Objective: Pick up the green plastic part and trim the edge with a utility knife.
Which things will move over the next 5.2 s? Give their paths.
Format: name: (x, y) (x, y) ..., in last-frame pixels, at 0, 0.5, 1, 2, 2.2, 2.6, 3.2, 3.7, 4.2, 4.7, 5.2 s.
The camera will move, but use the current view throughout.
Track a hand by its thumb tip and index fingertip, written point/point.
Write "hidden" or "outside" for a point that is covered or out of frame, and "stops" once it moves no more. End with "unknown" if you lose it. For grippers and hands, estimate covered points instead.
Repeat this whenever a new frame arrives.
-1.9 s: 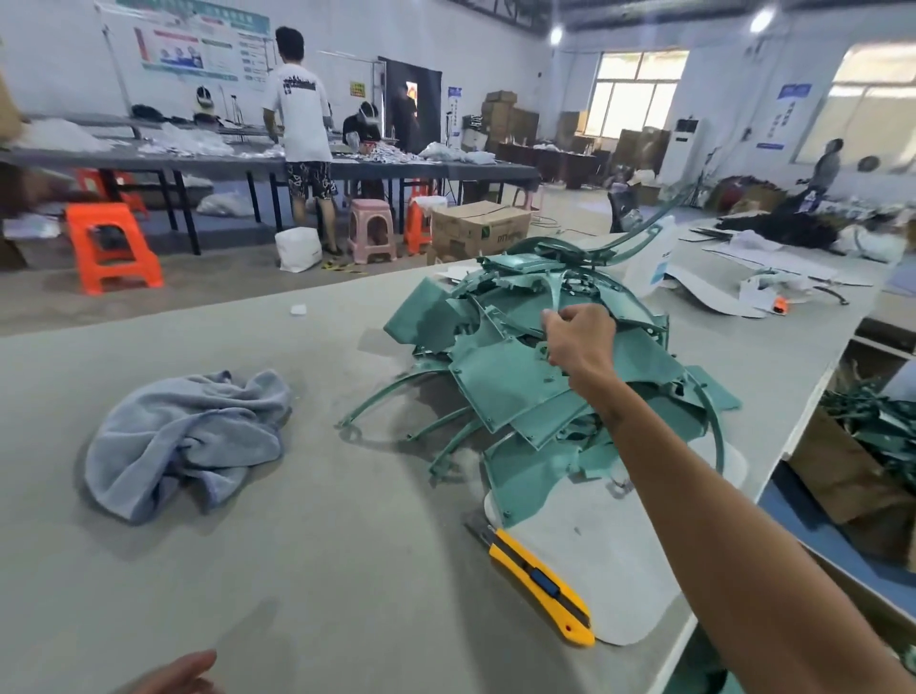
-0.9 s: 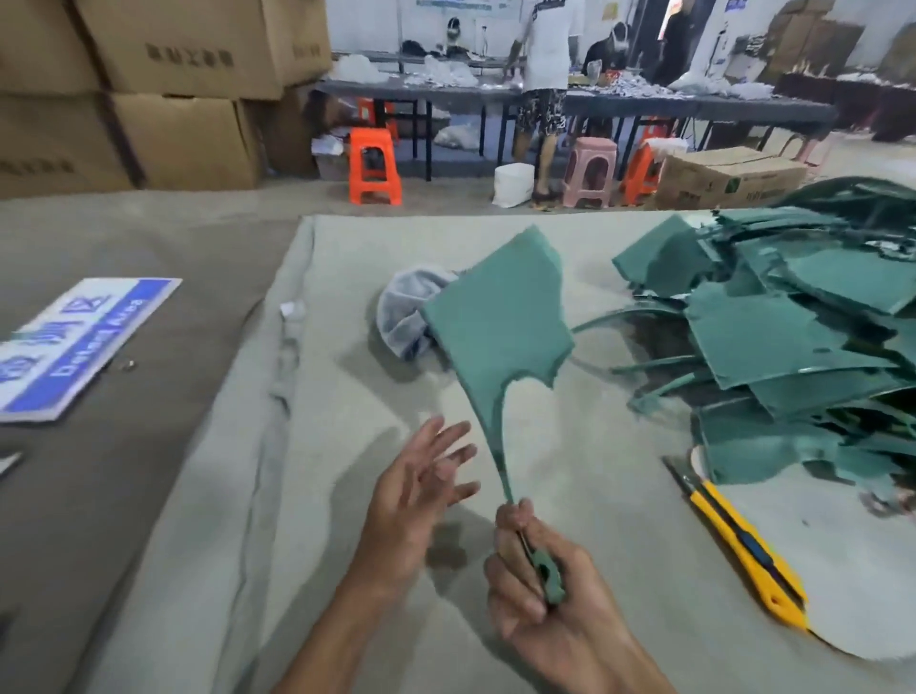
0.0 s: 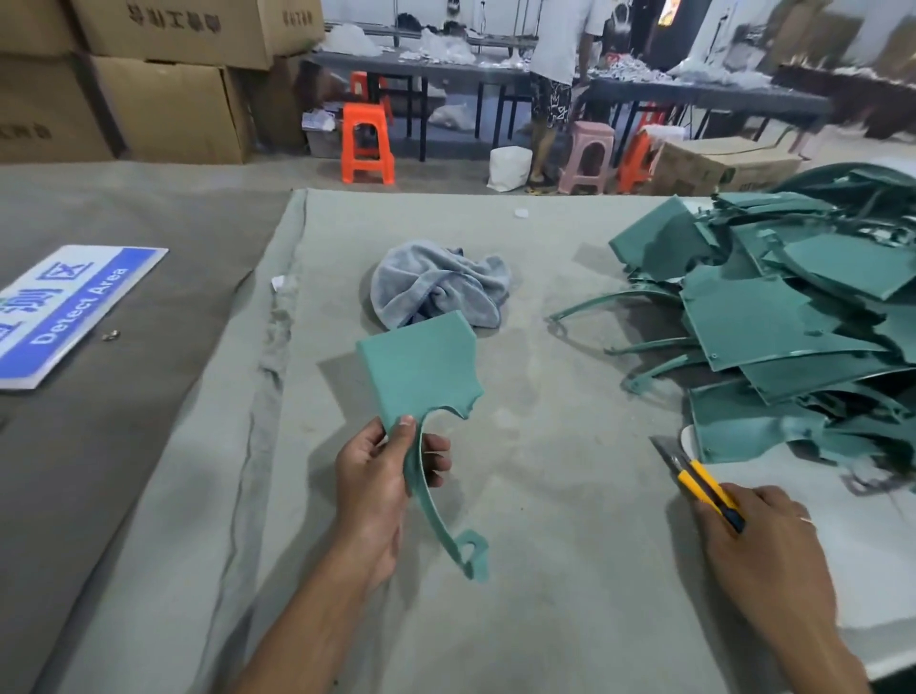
green plastic part: (421, 372) (426, 362) (447, 372) (378, 386) (370, 380) (377, 381) (375, 383) (382, 382) (387, 391) (425, 422) (485, 374)
yellow utility knife: (706, 489) (554, 402) (535, 377) (467, 411) (446, 421) (463, 397) (453, 410) (506, 379) (494, 391) (488, 395) (546, 381)
left hand: (409, 420)/(423, 424) (397, 412)/(407, 421) (396, 400)/(418, 414) (352, 401)/(330, 390) (334, 393)/(340, 384) (343, 391)/(353, 393) (352, 397)/(353, 403) (346, 398)/(352, 390) (362, 404)/(361, 409) (386, 410)/(392, 384) (445, 446)/(410, 358)
right hand: (702, 512)/(715, 514) (527, 400)/(540, 390) (491, 365)/(502, 377) (444, 412)/(462, 426) (437, 423)/(447, 440) (457, 397)/(457, 413) (445, 405)/(446, 408) (501, 375)/(496, 392) (491, 382)/(482, 402) (483, 368)/(447, 390) (496, 380)/(505, 376)

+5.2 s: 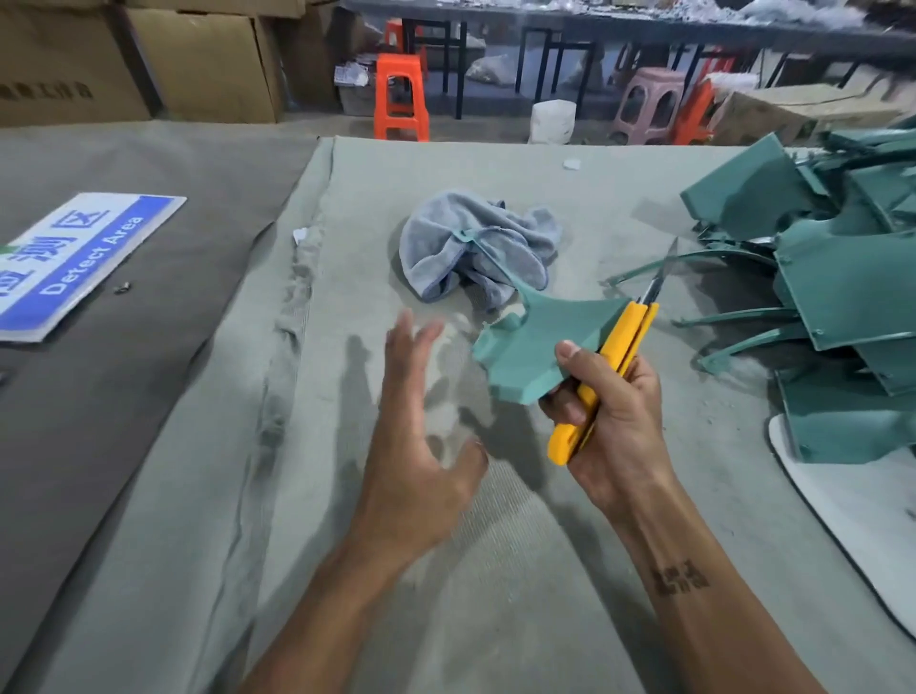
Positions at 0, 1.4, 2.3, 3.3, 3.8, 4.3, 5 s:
green plastic part: (537, 343) (468, 361) (479, 394) (419, 339) (427, 338) (436, 348) (397, 356)
yellow utility knife: (615, 355) (508, 407) (593, 373) (504, 385) (505, 379) (555, 344) (523, 386)
left hand: (485, 429)/(445, 320) (437, 385)/(442, 351) (471, 408)/(474, 365) (399, 369)/(417, 366) (404, 378)/(420, 373) (410, 385)/(418, 383) (444, 372)/(464, 375)
right hand: (552, 351)/(562, 347) (502, 397)/(493, 416) (551, 355)/(527, 359) (493, 391)/(505, 408) (502, 378)/(499, 401) (555, 342)/(541, 350) (469, 379)/(467, 408)

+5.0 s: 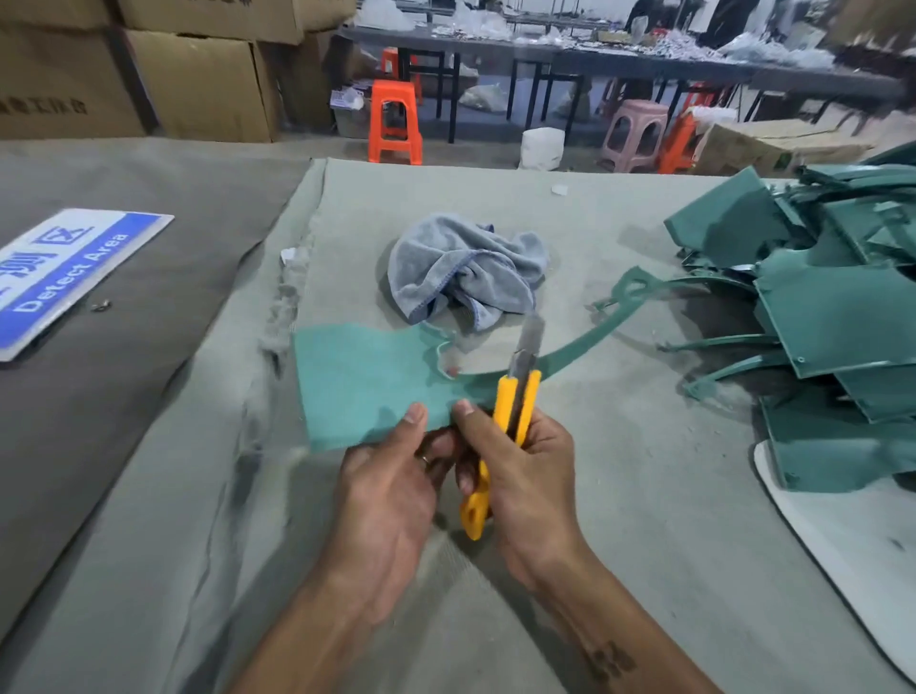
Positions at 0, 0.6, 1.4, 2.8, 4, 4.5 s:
green plastic part: (379, 384) (344, 397) (363, 396) (345, 373) (519, 492) (427, 410)
yellow utility knife: (508, 415) (454, 432) (556, 389) (629, 383) (665, 376) (496, 388)
left hand: (427, 402)/(448, 404) (357, 398)/(389, 389) (380, 401)/(404, 382) (387, 391)/(402, 374) (471, 529)/(486, 475) (428, 421)/(422, 395)
right hand: (454, 407)/(450, 437) (447, 436)/(451, 430) (543, 379)/(543, 378) (621, 337)/(596, 367) (621, 334)/(615, 349) (502, 389)/(490, 365)

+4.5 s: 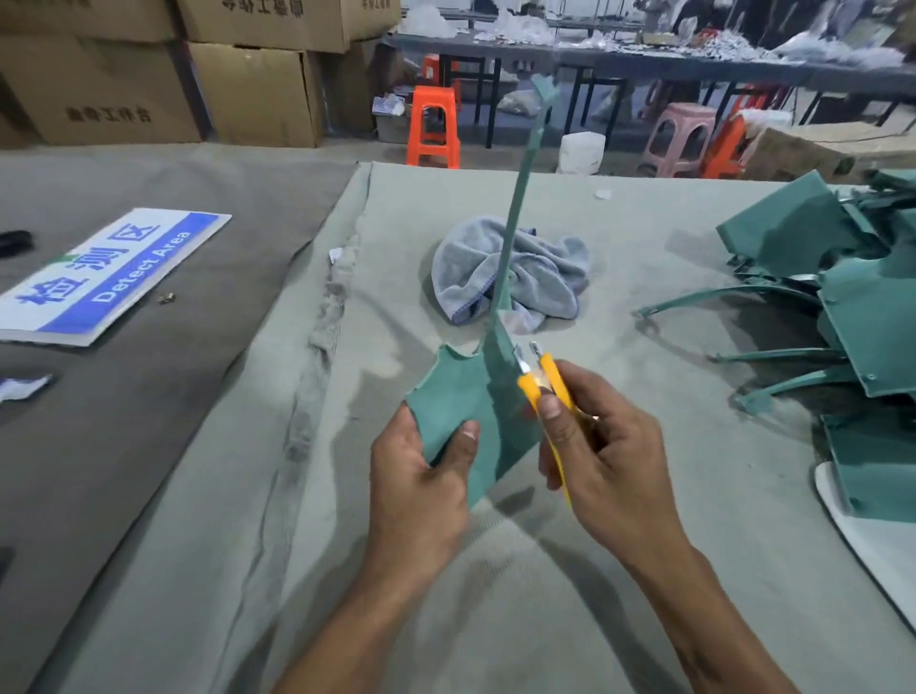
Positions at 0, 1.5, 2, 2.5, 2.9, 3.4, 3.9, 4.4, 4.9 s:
green plastic part: (472, 408) (501, 434) (502, 441) (509, 451) (512, 451) (536, 463) (553, 476) (590, 570) (562, 576)
yellow utility knife: (544, 389) (621, 364) (616, 374) (647, 367) (682, 351) (772, 358) (694, 378) (618, 387) (538, 412)
left hand: (472, 419)/(468, 392) (478, 452)/(483, 422) (476, 459)/(484, 429) (484, 464)/(494, 429) (486, 464)/(499, 429) (509, 475)/(522, 432) (524, 480)/(543, 455) (540, 444)/(548, 425) (533, 439)/(535, 436)
right hand: (551, 390)/(538, 366) (626, 378)/(634, 337) (627, 382)/(629, 347) (658, 379)/(666, 342) (693, 360)/(711, 324) (753, 350)/(816, 310) (663, 343)/(654, 356) (547, 380)/(552, 420) (492, 411)/(532, 451)

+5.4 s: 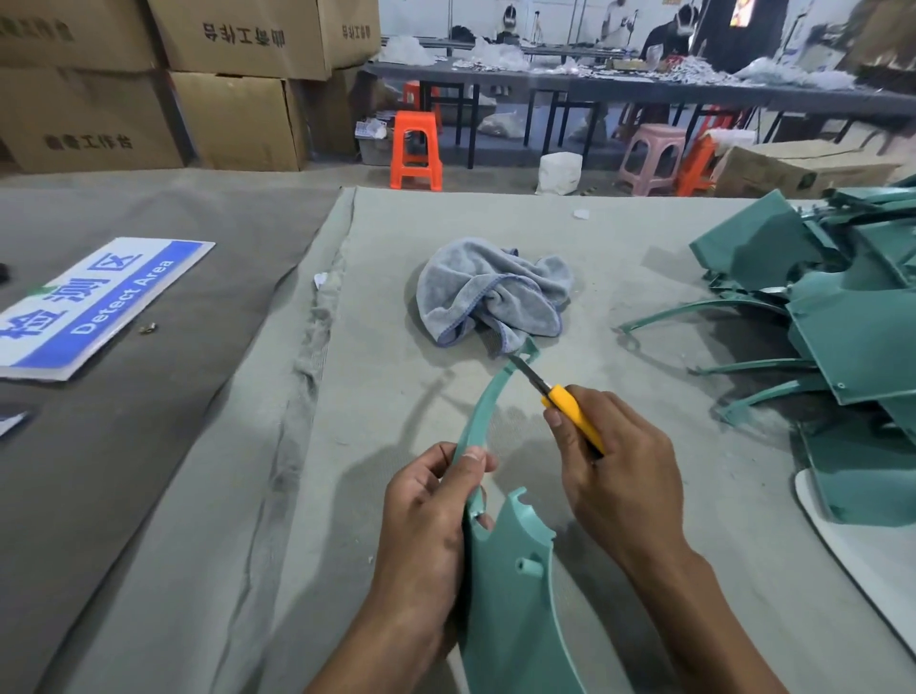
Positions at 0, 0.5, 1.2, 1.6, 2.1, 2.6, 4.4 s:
green plastic part: (510, 594) (468, 571) (444, 589) (426, 603) (427, 583) (424, 576) (434, 448)
yellow utility knife: (564, 403) (572, 400) (617, 387) (650, 401) (657, 414) (665, 411) (679, 447)
left hand: (484, 449)/(499, 473) (512, 472)/(494, 472) (496, 471)/(509, 480) (499, 478)/(522, 484) (501, 494)/(516, 496) (502, 501)/(504, 493) (330, 412)/(416, 405)
right hand: (558, 405)/(558, 403) (572, 406)/(569, 385) (625, 386)/(604, 381) (660, 386)/(636, 386) (654, 401)/(637, 414) (656, 403)/(641, 401) (500, 432)/(509, 450)

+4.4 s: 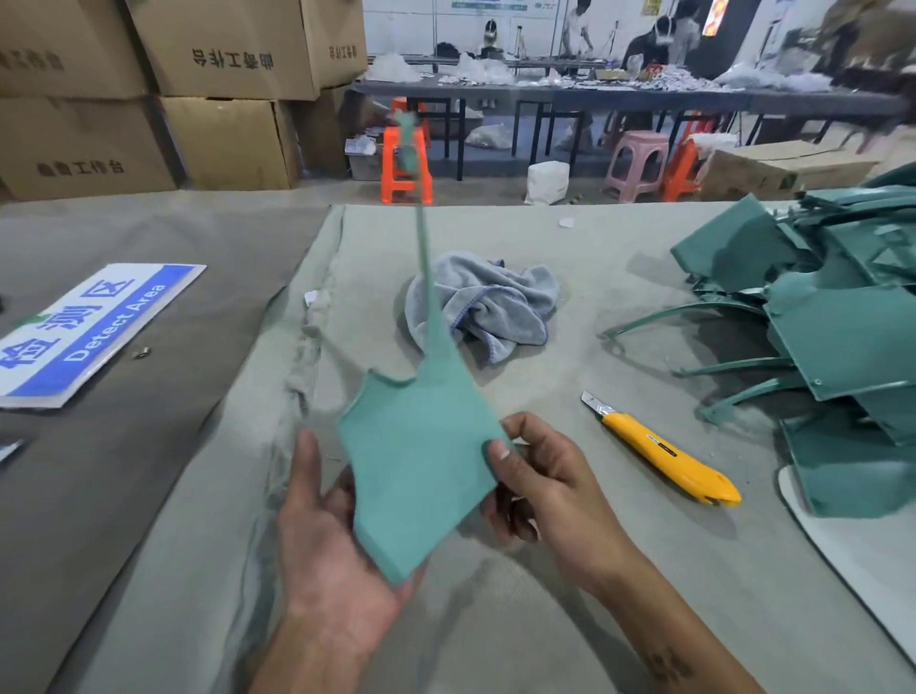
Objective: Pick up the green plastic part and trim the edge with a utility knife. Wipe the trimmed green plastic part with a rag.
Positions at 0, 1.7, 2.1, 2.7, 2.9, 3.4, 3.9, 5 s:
green plastic part: (422, 458) (425, 292) (401, 337) (351, 429) (423, 426) (475, 481) (505, 525) (425, 453)
gray-blue rag: (484, 305) (404, 408) (407, 406) (437, 368) (556, 353) (537, 381) (595, 367) (574, 353)
left hand: (320, 427)/(404, 416) (394, 452)/(408, 431) unknown
right hand: (485, 440)/(495, 458) (405, 452)/(419, 379) (406, 468)/(423, 433) (449, 418)/(489, 370) (528, 373)/(570, 360) (527, 395)/(522, 369) (630, 347)/(612, 358) (516, 391)/(548, 349)

